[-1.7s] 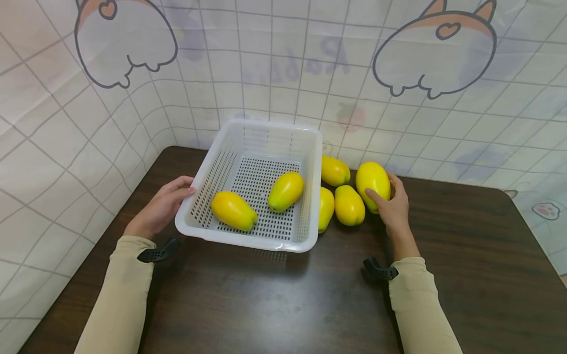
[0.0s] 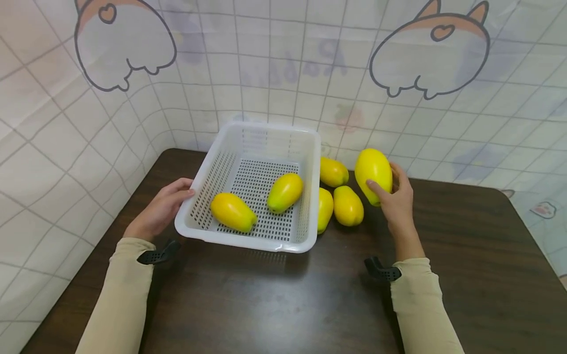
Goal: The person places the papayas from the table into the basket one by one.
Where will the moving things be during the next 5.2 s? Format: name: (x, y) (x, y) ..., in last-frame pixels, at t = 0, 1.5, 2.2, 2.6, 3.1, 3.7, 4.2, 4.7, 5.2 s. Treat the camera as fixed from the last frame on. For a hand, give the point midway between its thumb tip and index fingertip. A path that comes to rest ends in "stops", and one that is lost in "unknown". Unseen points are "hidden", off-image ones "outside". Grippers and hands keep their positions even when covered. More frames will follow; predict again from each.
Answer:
large yellow papaya: (373, 176) (365, 166) (358, 165) (355, 165) (346, 167) (337, 171) (328, 175) (318, 181) (313, 187)
right hand: (375, 170) (367, 162) (361, 161) (358, 162) (352, 164) (341, 167) (333, 171) (322, 177) (317, 182)

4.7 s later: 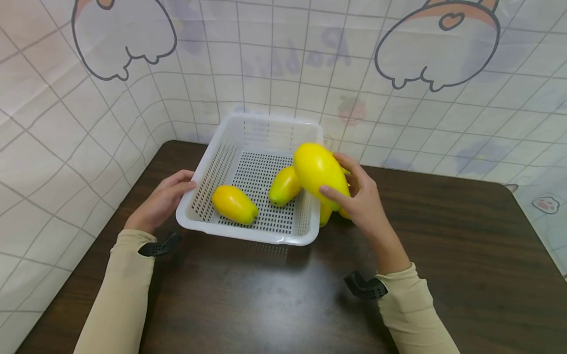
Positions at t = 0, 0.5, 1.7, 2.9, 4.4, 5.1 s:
large yellow papaya: (321, 175) (316, 181) (305, 189) (269, 215) stops
right hand: (325, 171) (320, 176) (314, 186) (326, 180) (347, 178) (343, 188)

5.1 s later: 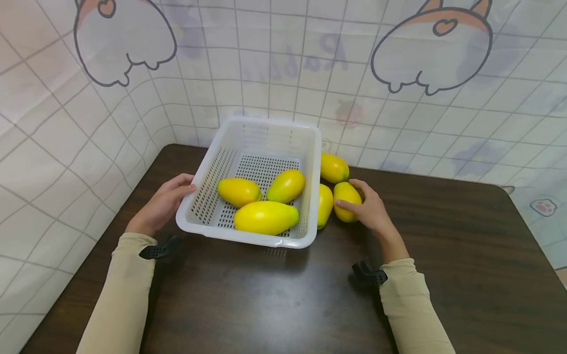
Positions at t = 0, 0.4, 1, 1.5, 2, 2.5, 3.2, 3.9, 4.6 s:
small yellow papaya: (347, 202) (347, 201) (351, 196) (352, 194) (350, 188) (346, 184) (343, 182) (340, 183) (328, 183)
right hand: (341, 190) (339, 191) (342, 185) (344, 181) (344, 177) (344, 173) (342, 172) (338, 173) (324, 172)

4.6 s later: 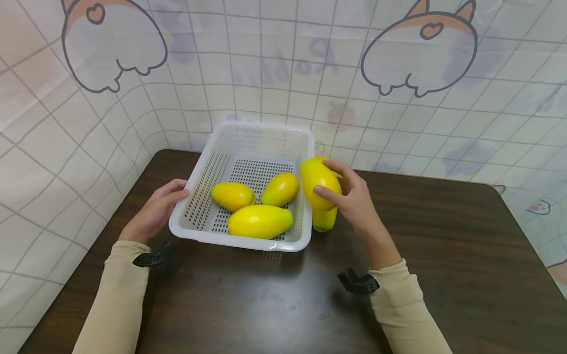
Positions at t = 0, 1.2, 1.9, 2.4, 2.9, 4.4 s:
small yellow papaya: (321, 185) (306, 178) (299, 177) (293, 176) (285, 177) (270, 192)
right hand: (318, 174) (303, 167) (293, 165) (287, 164) (279, 166) (260, 172)

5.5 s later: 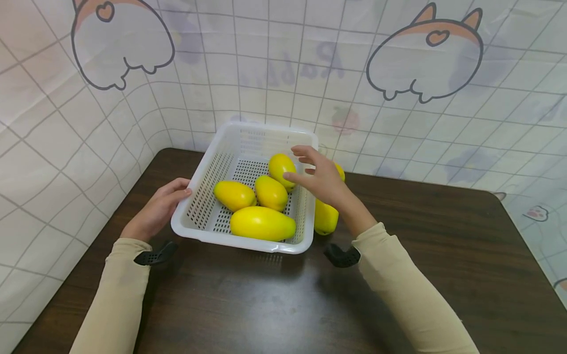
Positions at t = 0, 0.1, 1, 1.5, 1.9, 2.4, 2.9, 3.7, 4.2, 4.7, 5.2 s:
right hand: (287, 163) (289, 162) (304, 165) (313, 168) (319, 172) (320, 177) (323, 182) (324, 191) (323, 195) (319, 199) (318, 200)

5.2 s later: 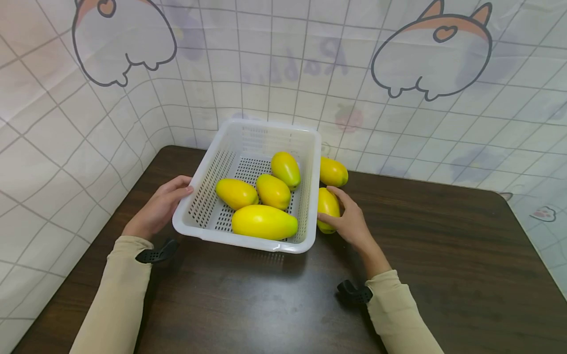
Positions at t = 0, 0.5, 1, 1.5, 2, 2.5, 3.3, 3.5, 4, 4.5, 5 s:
small yellow papaya: (328, 210) (328, 210) (330, 208) (334, 204) (336, 200) (339, 196) (338, 192) (337, 190) (333, 186) (330, 182) (324, 180)
right hand: (320, 199) (321, 200) (323, 198) (328, 195) (332, 190) (335, 186) (336, 180) (335, 179) (331, 176) (327, 174) (321, 172)

